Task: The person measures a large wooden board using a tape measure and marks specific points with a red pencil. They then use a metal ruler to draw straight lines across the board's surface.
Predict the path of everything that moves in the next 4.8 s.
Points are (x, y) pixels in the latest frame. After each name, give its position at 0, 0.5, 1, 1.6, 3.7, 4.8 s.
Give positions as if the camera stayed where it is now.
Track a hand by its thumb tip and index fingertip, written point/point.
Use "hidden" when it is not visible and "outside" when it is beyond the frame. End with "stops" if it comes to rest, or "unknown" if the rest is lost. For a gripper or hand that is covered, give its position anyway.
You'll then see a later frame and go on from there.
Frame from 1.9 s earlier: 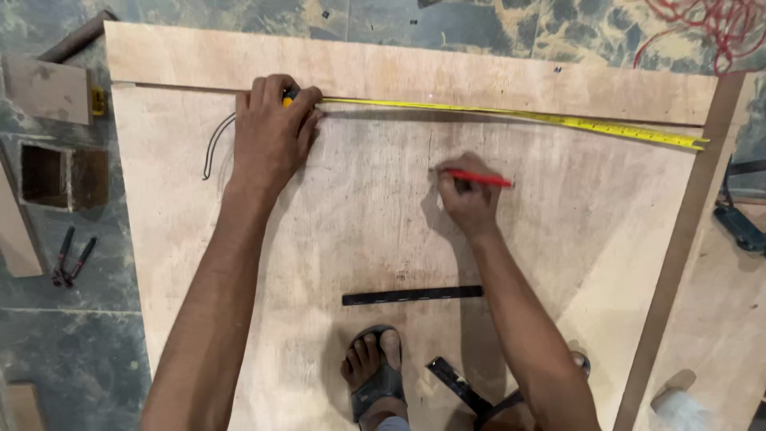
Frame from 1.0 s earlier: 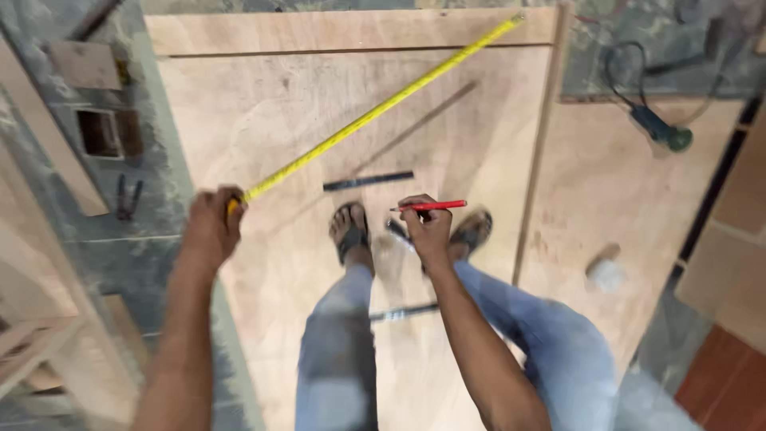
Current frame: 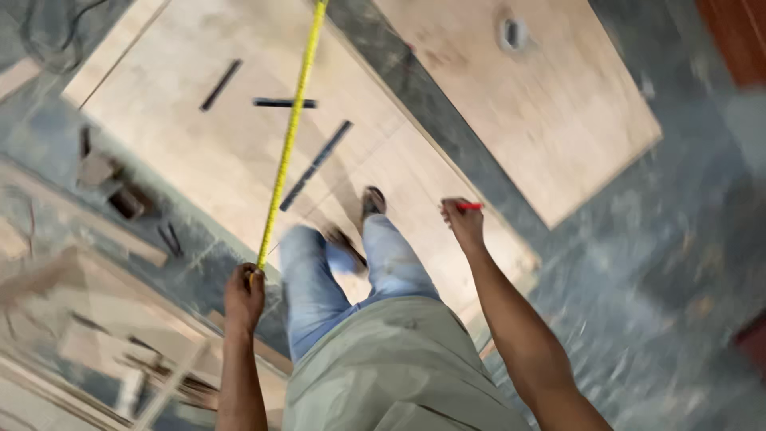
yellow tape measure: (253, 274) (349, 327) (329, 341) (413, 346) (425, 331) (431, 327)
red pencil: (468, 206) (532, 380) (555, 302) (504, 319) (469, 332) (476, 317)
left hand: (255, 269)/(253, 266) (355, 329)/(350, 323) (348, 350)/(345, 344) (417, 344)/(414, 340) (427, 328)/(425, 325) (435, 326)/(432, 323)
right hand: (446, 199)/(439, 201) (517, 369)/(510, 365) (541, 301)/(537, 297) (498, 318)/(494, 313) (464, 328)/(458, 318) (469, 315)/(465, 311)

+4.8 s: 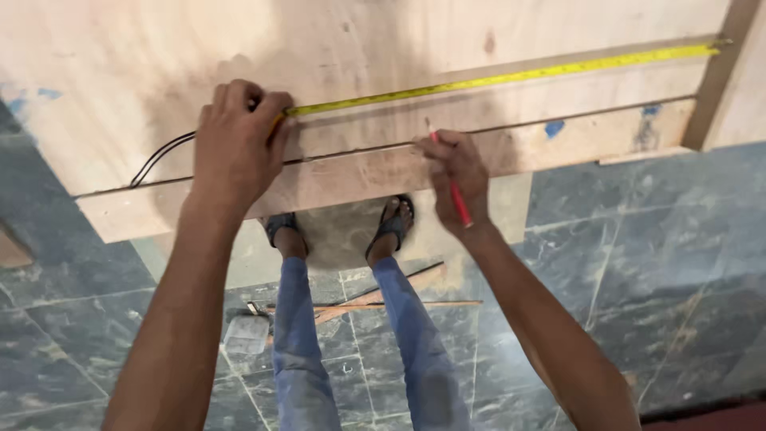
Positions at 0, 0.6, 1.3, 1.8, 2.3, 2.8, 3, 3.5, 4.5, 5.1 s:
yellow tape measure: (270, 117) (260, 106) (258, 107) (259, 108) (236, 34) (237, 49) (230, 121) (198, 390) hidden hidden
red pencil: (450, 177) (450, 112) (445, 109) (446, 112) (447, 119) (452, 115) (464, 153) (428, 386) hidden hidden
left hand: (289, 126)/(286, 106) (290, 123)/(285, 103) (290, 124)/(286, 100) (291, 122)/(286, 98) (273, 49)/(267, 31) (272, 62)/(268, 44) (260, 121)/(256, 104) (196, 369)/(220, 367) unknown
right hand: (430, 162)/(426, 137) (415, 112)/(412, 101) (413, 105)/(410, 95) (413, 107)/(410, 99) (414, 114)/(408, 110) (419, 113)/(411, 109) (427, 163)/(422, 163) (389, 389)/(377, 368) unknown

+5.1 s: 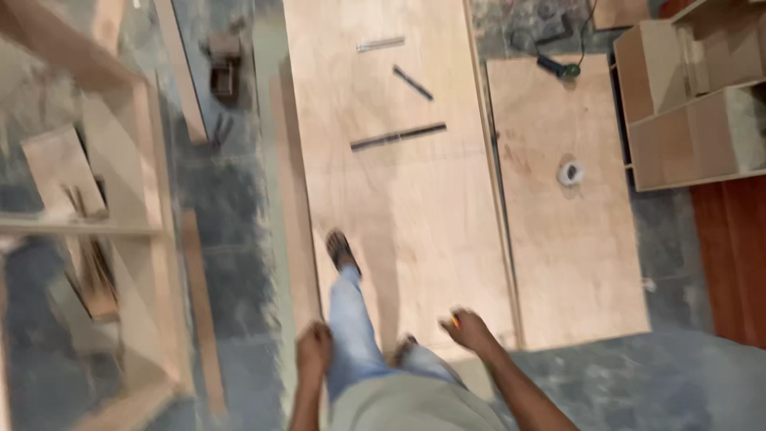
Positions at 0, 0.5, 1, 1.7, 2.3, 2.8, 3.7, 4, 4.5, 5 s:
yellow tape measure: (455, 322) (439, 319) (477, 241) (465, 174) (474, 199) stops
red pencil: hidden hidden (482, 218) (468, 165) (480, 164) (473, 165) (434, 170) (443, 184) (462, 164) (463, 168)
black metal hinge strip: (423, 131) (423, 131) (423, 131) (423, 131) (434, 127) (426, 132) (423, 135) (437, 155) (446, 156) (448, 157)
left hand: (327, 323)/(330, 329) (327, 285)/(308, 299) (342, 257)/(327, 267) (428, 144)/(425, 137) (431, 135)/(431, 133) (419, 145)/(419, 140) (418, 147)/(416, 139) (432, 159)/(432, 150) (444, 160)/(444, 154) (447, 161)/(450, 156)
right hand: (441, 324)/(456, 316) (424, 315)/(442, 300) (472, 223)/(474, 213) (458, 170)/(469, 159) (472, 165)/(479, 158) (470, 162)/(473, 153) (421, 182)/(422, 174) (437, 182)/(437, 177) (458, 162)/(459, 156) (460, 165)/(462, 160)

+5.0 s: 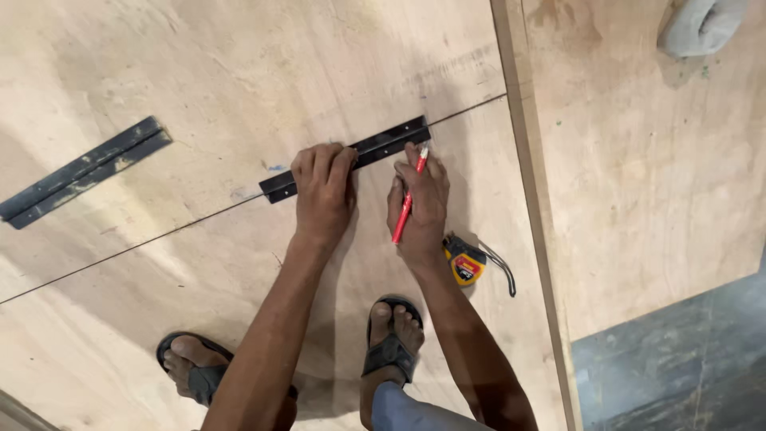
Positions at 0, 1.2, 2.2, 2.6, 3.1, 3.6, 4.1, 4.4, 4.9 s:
red pencil: (409, 196) (410, 197) (408, 196) (408, 197) (408, 193) (335, 157) (274, 88) (237, 46) (237, 46)
black metal hinge strip: (345, 159) (340, 165) (344, 160) (344, 160) (342, 159) (328, 168) stops
black metal hinge strip with paint stains: (85, 172) (85, 172) (85, 172) (85, 172) (85, 172) (160, 139) (135, 154) (93, 180) (28, 258)
left hand: (351, 168)/(353, 150) (351, 174)/(351, 151) (349, 170)/(352, 149) (350, 167)/(349, 146) (350, 167)/(349, 147) (79, 182)/(92, 162) (61, 205)/(27, 184) (11, 224)/outside (4, 353)/outside
right hand: (398, 181)/(400, 166) (396, 185)/(393, 170) (399, 182)/(399, 167) (395, 180)/(398, 165) (396, 179)/(398, 164) (327, 174)/(290, 150) (187, 96)/(117, 44) (59, 213)/(9, 196) (1, 307)/outside

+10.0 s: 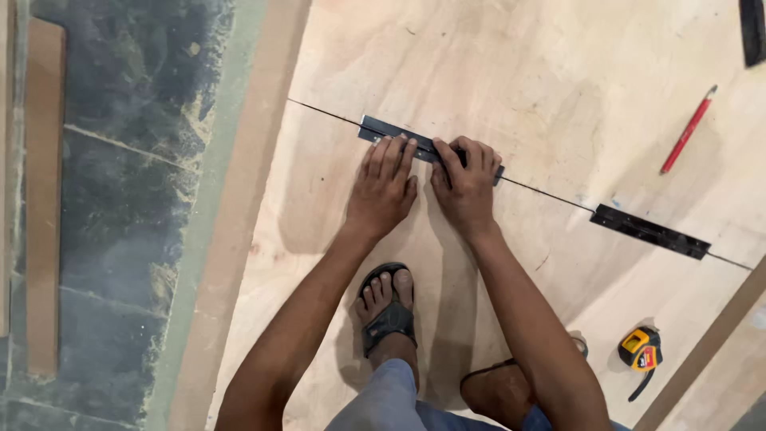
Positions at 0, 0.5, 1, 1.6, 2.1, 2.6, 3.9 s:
black metal hinge strip: (650, 232) (650, 232) (650, 232) (650, 232) (640, 227) (630, 224) (625, 221)
black metal hinge strip with paint stains: (431, 151) (431, 151) (432, 152) (456, 158) stops
left hand: (414, 177)/(411, 141) (416, 178)/(413, 141) (414, 179)/(413, 142) (476, 147)/(495, 122) (630, 222)/(640, 203) (614, 230)/(634, 210) (616, 230)/(632, 213)
right hand: (435, 166)/(436, 140) (438, 169)/(440, 142) (436, 168)/(442, 142) (541, 183)/(538, 164) (686, 240)/(703, 228) (694, 260)/(731, 261) (692, 260)/(726, 263)

